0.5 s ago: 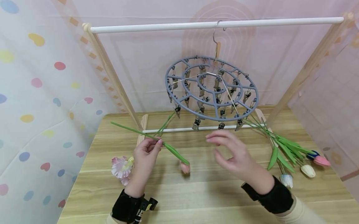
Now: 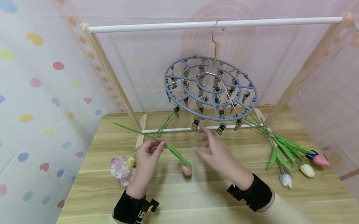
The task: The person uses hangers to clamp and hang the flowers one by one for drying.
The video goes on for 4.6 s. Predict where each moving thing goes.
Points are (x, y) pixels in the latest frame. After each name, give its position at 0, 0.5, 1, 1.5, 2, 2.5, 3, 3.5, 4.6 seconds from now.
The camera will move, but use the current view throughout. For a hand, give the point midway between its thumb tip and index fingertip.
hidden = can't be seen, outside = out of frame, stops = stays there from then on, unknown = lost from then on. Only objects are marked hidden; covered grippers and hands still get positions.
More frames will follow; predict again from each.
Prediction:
peach-pink tulip: (157, 139) (165, 143) (163, 140) (164, 140) (168, 137) (172, 132) stops
left hand: (156, 141) (163, 144) (160, 140) (160, 138) (157, 132) (163, 128) stops
right hand: (187, 137) (183, 123) (184, 124) (186, 124) stops

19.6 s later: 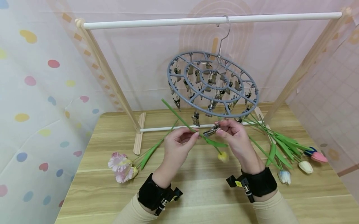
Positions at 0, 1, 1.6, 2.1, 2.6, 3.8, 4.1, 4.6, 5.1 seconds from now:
yellow tulip: (194, 130) (194, 127) (194, 126) (196, 128) (197, 130) (203, 126) stops
left hand: (190, 132) (192, 130) (191, 129) (192, 129) (190, 132) (163, 137) (154, 137) (148, 140) (146, 142)
right hand: (209, 128) (208, 127) (208, 126) (206, 125) (207, 124) (215, 160) (219, 167) (258, 120) (286, 89)

